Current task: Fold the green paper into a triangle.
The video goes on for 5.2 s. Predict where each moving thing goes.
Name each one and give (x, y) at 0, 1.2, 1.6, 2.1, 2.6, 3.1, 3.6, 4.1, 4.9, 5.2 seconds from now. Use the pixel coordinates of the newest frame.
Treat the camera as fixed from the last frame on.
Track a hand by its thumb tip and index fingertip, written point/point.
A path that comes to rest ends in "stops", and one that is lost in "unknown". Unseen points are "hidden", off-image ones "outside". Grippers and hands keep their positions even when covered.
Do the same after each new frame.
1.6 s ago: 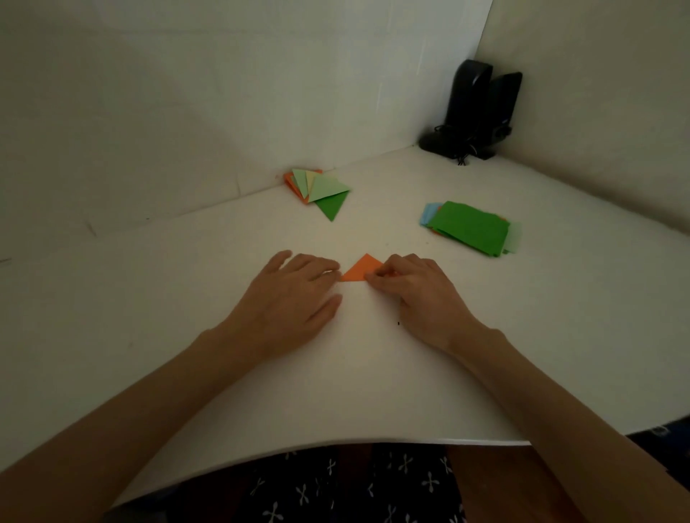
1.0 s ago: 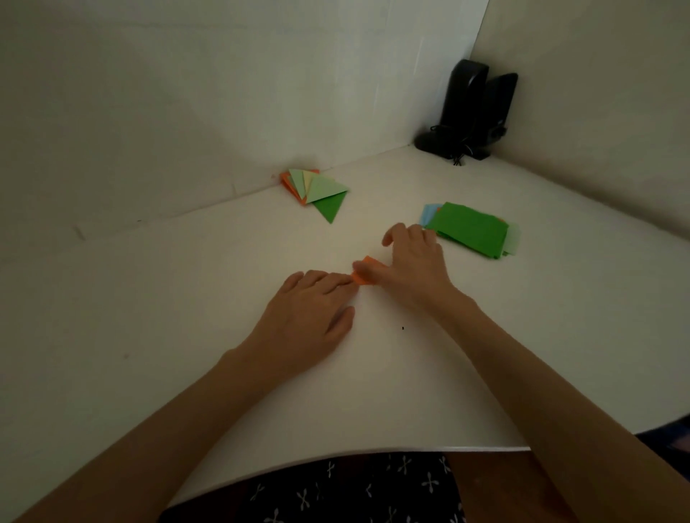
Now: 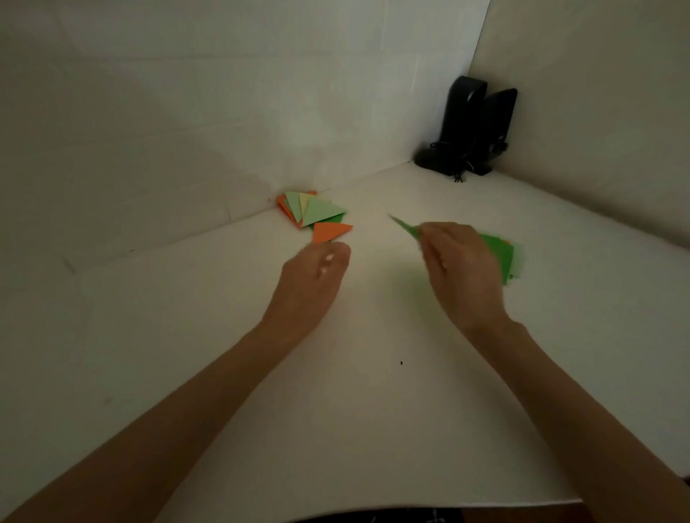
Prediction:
green paper: (411, 229) (356, 282) (358, 269) (372, 284) (375, 287) (375, 293) (374, 297) (356, 297) (352, 293) (352, 292)
left hand: (342, 240)/(346, 245) (348, 288)/(351, 261) (335, 278)/(335, 259) (332, 290)/(337, 288) (356, 322)/(351, 319) (349, 313)/(342, 315) (360, 317)/(353, 304) (344, 310)/(348, 307) (335, 319)/(357, 322) (334, 323)/(362, 319)
right hand: (427, 236)/(420, 235) (369, 278)/(371, 279) (372, 283)/(379, 272) (388, 288)/(391, 274) (362, 291)/(396, 247) (398, 283)/(396, 273) (384, 294)/(379, 286) (375, 313)/(368, 307) (364, 302)/(369, 304) (364, 301)/(370, 297)

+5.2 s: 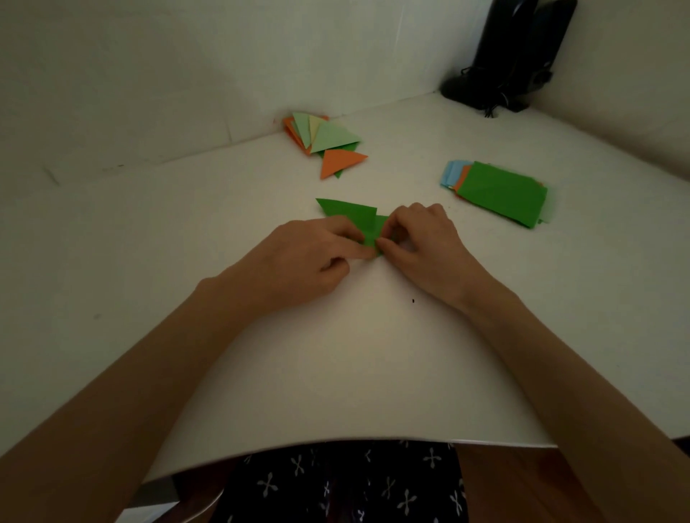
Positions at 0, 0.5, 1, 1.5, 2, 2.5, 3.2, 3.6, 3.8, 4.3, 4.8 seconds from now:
green paper: (364, 223) (371, 238) (364, 218) (375, 226) (371, 227) (373, 222) (367, 231) (369, 229) (361, 228) (383, 215) (375, 218)
left hand: (343, 254)/(373, 254) (381, 265)/(359, 250) (356, 238)/(349, 246) (351, 234)/(347, 233) (347, 229)/(335, 233) (342, 253)/(338, 260) (336, 257)/(339, 258) (359, 239)/(348, 210) (352, 244)/(348, 231) (348, 229)/(356, 219) (349, 227)/(343, 201)
right hand: (376, 237)/(383, 233) (378, 263)/(360, 233) (374, 245)/(365, 240) (380, 226)/(385, 237) (369, 222)/(403, 237) (366, 259)/(354, 247) (365, 200)/(394, 178) (357, 246)/(351, 222) (356, 231)/(362, 239) (391, 205)/(380, 203) (382, 195)/(378, 182)

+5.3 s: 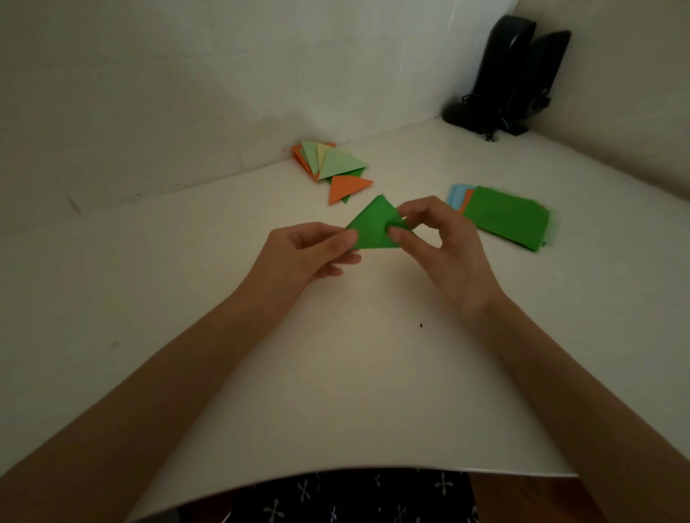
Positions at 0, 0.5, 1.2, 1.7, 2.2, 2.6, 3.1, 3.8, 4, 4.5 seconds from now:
green paper: (376, 226) (370, 253) (363, 260) (369, 211) (363, 182) (357, 184) stops
green paper: (507, 218) (507, 218) (507, 218) (510, 211) (464, 230) (421, 232) (382, 217) (407, 244) (405, 243) (402, 242)
left hand: (355, 236)/(357, 238) (352, 260)/(334, 268) (300, 258)/(302, 247) (375, 242)/(361, 220) (366, 211)/(357, 188) (364, 242)/(367, 240) (350, 251)/(361, 215) (375, 252)/(395, 237) (368, 246)/(388, 232) (360, 241)/(365, 236)
right hand: (388, 231)/(394, 214) (352, 254)/(379, 227) (428, 279)/(380, 260) (485, 241)/(498, 225) (440, 250)/(455, 262) (429, 248)/(432, 258) (374, 263)/(367, 251) (398, 243)/(401, 233) (393, 232)/(418, 198) (401, 244)/(408, 233)

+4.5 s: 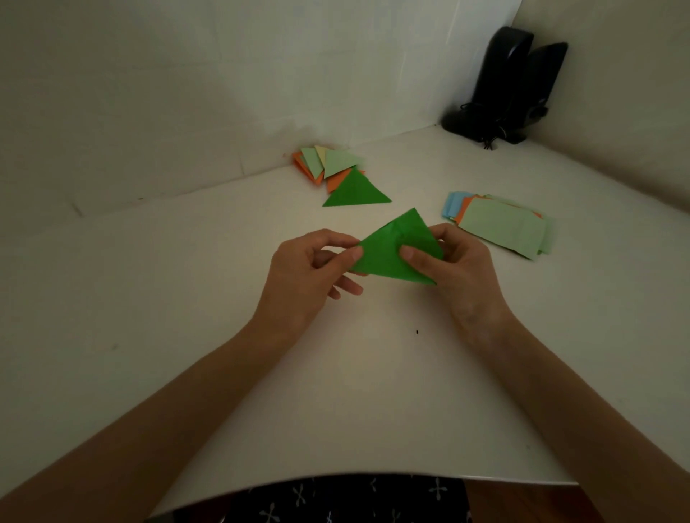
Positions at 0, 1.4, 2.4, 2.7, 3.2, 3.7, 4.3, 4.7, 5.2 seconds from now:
green paper: (399, 250) (396, 268) (390, 269) (391, 275) (388, 279) (386, 278) (386, 276) (386, 272) (393, 277)
left hand: (358, 249)/(363, 244) (374, 297)/(359, 297) (390, 286)/(389, 285) (376, 304)/(383, 304) (364, 312)/(387, 315) (359, 313)/(387, 316) (358, 317)/(391, 312) (376, 317)/(384, 313) (384, 294)/(374, 298)
right hand: (398, 251)/(406, 241) (439, 301)/(396, 283) (391, 307)/(395, 281) (403, 298)/(400, 294) (400, 301)/(403, 298) (392, 297)/(398, 299) (394, 295)/(398, 289) (395, 298)/(387, 278) (397, 308)/(387, 281)

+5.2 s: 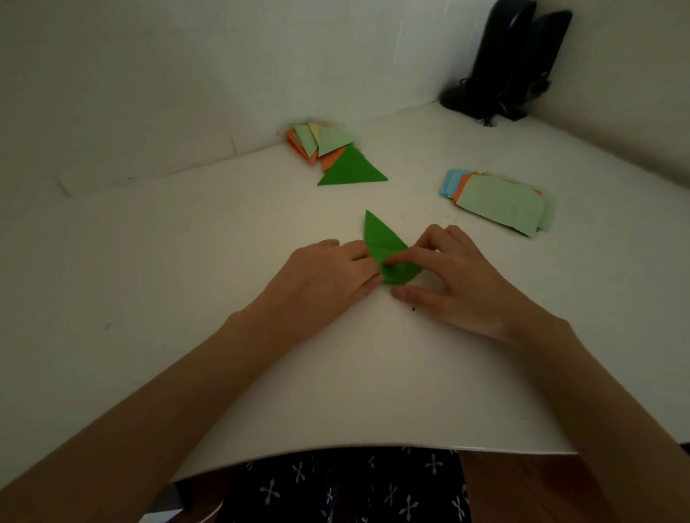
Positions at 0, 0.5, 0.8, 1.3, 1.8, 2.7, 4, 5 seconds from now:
left hand: (380, 271)/(370, 276) (372, 275)/(361, 277) (377, 270)/(357, 273) (358, 260)/(345, 268) (363, 280)/(360, 267) (360, 263)/(346, 266) (346, 257)/(341, 249) (356, 266)/(361, 252)
right hand: (392, 285)/(383, 260) (404, 273)/(397, 265) (398, 257)/(403, 262) (396, 250)/(413, 260) (412, 279)/(407, 268) (393, 262)/(401, 267) (364, 255)/(398, 234) (430, 250)/(384, 225)

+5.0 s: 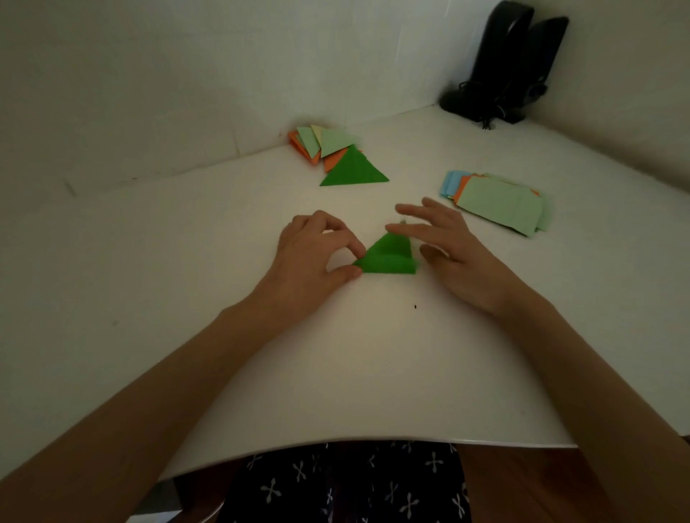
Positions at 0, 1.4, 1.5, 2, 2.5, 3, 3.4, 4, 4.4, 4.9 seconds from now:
green paper: (390, 256) (376, 217) (386, 224) (396, 219) (401, 241) (389, 262) (392, 263) (387, 264) (386, 259) (376, 205)
left hand: (359, 265)/(363, 251) (345, 234)/(354, 222) (351, 238)/(362, 228) (379, 237)/(375, 225) (372, 244)/(377, 224) (361, 268)/(371, 266) (384, 290)/(367, 283) (334, 278)/(319, 275) (368, 303)/(359, 288) (367, 218)/(345, 218)
right hand: (431, 249)/(387, 224) (423, 266)/(391, 216) (395, 266)/(378, 225) (410, 229)/(402, 225) (407, 227)/(411, 198) (390, 244)/(401, 224) (414, 263)/(433, 222) (408, 299)/(401, 282) (365, 247)/(402, 232) (472, 217)/(496, 191)

